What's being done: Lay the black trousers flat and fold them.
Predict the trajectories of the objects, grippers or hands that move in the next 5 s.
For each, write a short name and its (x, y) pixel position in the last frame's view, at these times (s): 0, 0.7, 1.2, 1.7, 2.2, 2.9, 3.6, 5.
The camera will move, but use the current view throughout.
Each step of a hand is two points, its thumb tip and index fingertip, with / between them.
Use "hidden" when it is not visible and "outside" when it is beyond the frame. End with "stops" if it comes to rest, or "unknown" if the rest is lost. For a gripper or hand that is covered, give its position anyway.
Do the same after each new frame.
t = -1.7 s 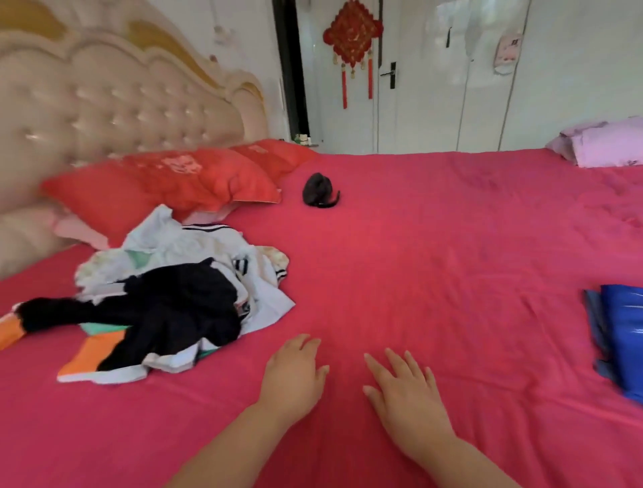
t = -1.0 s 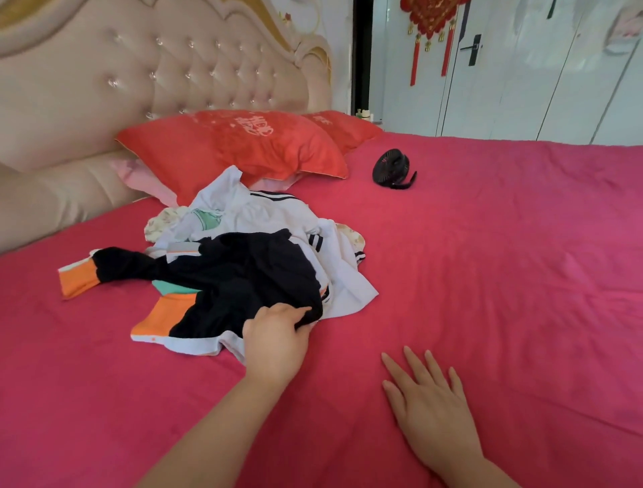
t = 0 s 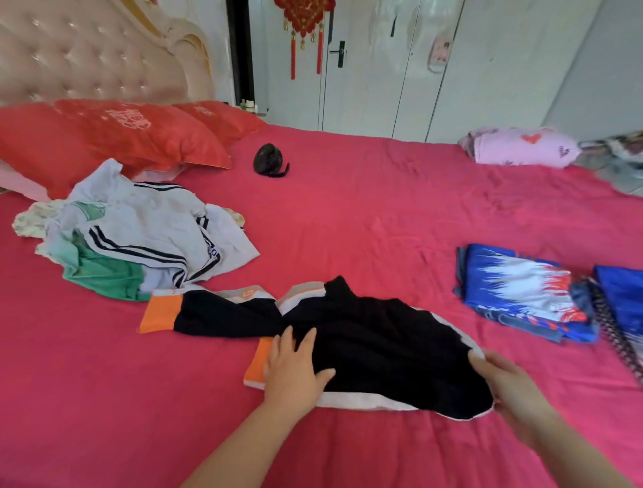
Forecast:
black trousers with orange cuffs: (362, 347) (367, 370) (349, 357) (429, 368) (464, 365) (492, 375) (486, 390) (445, 395)
left hand: (331, 363)/(313, 324) (302, 355)/(278, 331) (300, 369)/(283, 347) (338, 351)/(335, 320) (482, 325)/(472, 296) (535, 367)/(537, 328) (335, 402)/(332, 360) (296, 347)/(292, 322)
right hand: (467, 359)/(458, 358) (446, 352)/(445, 339) (391, 330)/(401, 311) (544, 364)/(557, 364) (549, 376)/(560, 379) (593, 388)/(587, 374) (469, 465)/(469, 437) (448, 405)/(442, 398)

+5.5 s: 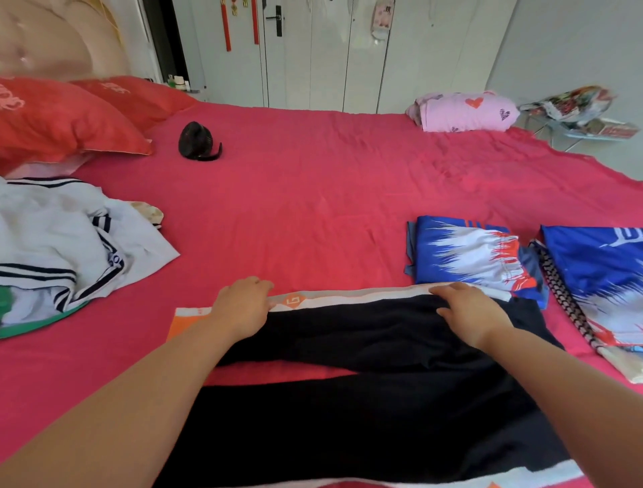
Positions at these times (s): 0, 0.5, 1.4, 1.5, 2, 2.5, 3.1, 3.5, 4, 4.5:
black trousers with orange cuffs: (377, 377) (368, 380) (380, 424) (377, 430) (352, 422) (340, 409) (351, 421) (349, 473) (294, 428) (302, 433)
left hand: (272, 292)/(271, 277) (266, 287)/(255, 287) (231, 477)/(260, 430) (264, 473)/(289, 421) outside/(464, 469) (513, 442)/(500, 386) (508, 418)/(484, 367) (329, 318)/(380, 349) (280, 399)/(248, 348) (334, 422)/(318, 364)
right hand: (438, 306)/(429, 284) (425, 294)/(425, 287) outside/(497, 441) outside/(501, 437) (569, 456)/(532, 420) (583, 395)/(603, 363) (570, 387)/(584, 364) (380, 407)/(407, 330) (361, 434)/(361, 387) (417, 440)/(417, 399)

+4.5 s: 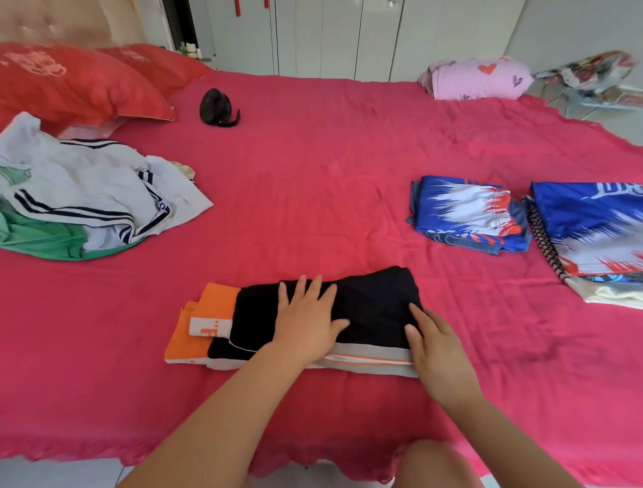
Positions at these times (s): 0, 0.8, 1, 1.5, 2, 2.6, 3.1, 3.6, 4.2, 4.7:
black trousers with orange cuffs: (321, 324) (309, 319) (271, 315) (207, 325) (227, 321) (227, 316) (236, 317) (236, 319) (232, 316) (222, 319)
left hand: (346, 314)/(334, 278) (404, 329)/(389, 287) (317, 288)/(305, 238) (158, 319)/(158, 299) (218, 329)/(199, 299) (181, 260)/(189, 264) (265, 339)/(275, 296) (209, 272)/(209, 265) (228, 290)/(230, 253) (242, 337)/(204, 283)
right hand: (407, 327)/(410, 303) (390, 271)/(385, 277) (344, 245)/(347, 226) (205, 261)/(197, 238) (237, 283)/(249, 262) (248, 287)/(268, 257) (279, 249)/(282, 263) (266, 258)/(269, 268) (264, 257)/(268, 266) (231, 301)/(236, 275)

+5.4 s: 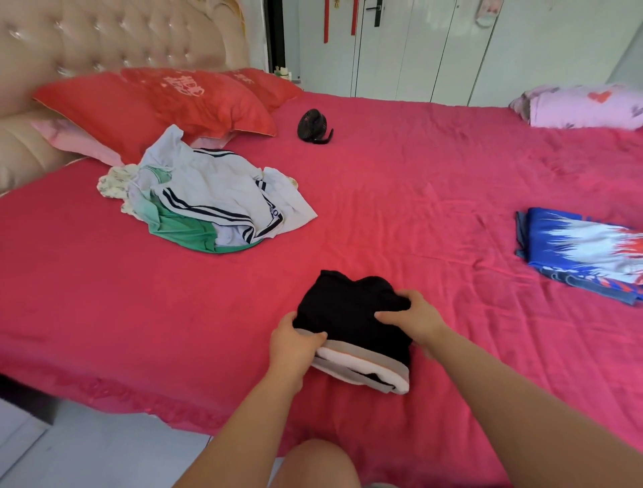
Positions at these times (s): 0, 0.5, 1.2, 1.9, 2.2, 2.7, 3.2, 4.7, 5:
black trousers with orange cuffs: (352, 327) (438, 332) (447, 336) (457, 342) (433, 346) (445, 341) (462, 350) (616, 241) (599, 245)
left hand: (324, 333)/(300, 311) (404, 289)/(358, 268) (412, 304)/(363, 289) (427, 294)/(418, 266) (392, 299)/(382, 285) (432, 327)/(397, 299) (455, 346)/(418, 307) (606, 216)/(604, 196) (583, 247)/(570, 229)
right hand: (375, 315)/(392, 296) (466, 335)/(478, 351) (487, 315)/(487, 318) (482, 306)/(475, 293) (464, 317)/(454, 301) (461, 331)/(470, 317) (467, 357)/(464, 333) (627, 215)/(629, 199) (595, 250)/(592, 235)

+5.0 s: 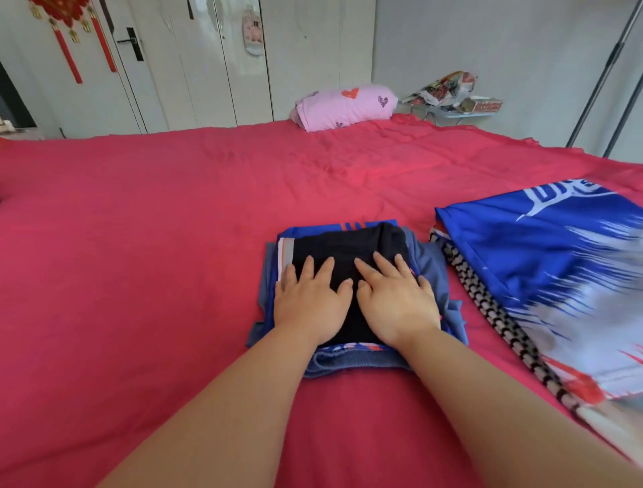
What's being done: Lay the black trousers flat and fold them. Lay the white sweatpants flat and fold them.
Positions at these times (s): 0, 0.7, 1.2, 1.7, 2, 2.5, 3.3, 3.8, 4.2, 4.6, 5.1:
left hand: (347, 277)/(329, 251) outside/(30, 412) unknown
right hand: (361, 278)/(355, 252) (152, 487)/(176, 395) outside outside outside unknown

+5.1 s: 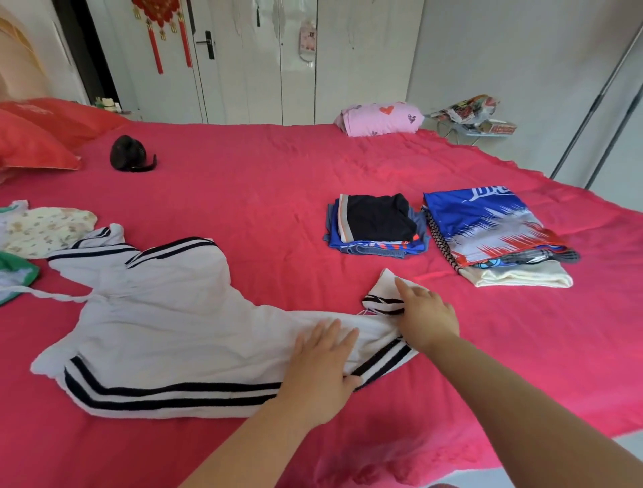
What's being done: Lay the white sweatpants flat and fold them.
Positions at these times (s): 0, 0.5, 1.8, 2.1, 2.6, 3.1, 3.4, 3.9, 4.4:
white sweatpants with black stripes: (206, 337) (226, 339) (225, 336) (225, 336) (208, 317) (174, 332) (172, 326) (174, 321) (183, 298)
left hand: (359, 366)/(356, 322) (413, 357)/(405, 356) (382, 322)/(363, 289) (289, 285)/(280, 258) (169, 305)/(175, 316) (132, 307)/(128, 292) (145, 314)/(111, 294) (139, 324)/(100, 275) (149, 306)/(162, 289)
right hand: (410, 314)/(398, 284) (500, 317)/(518, 311) (433, 314)/(433, 298) (363, 295)/(362, 277) (219, 263)/(228, 267) (140, 301)/(120, 303) (163, 258)/(157, 254) (178, 235)/(183, 240) (217, 185)/(229, 184)

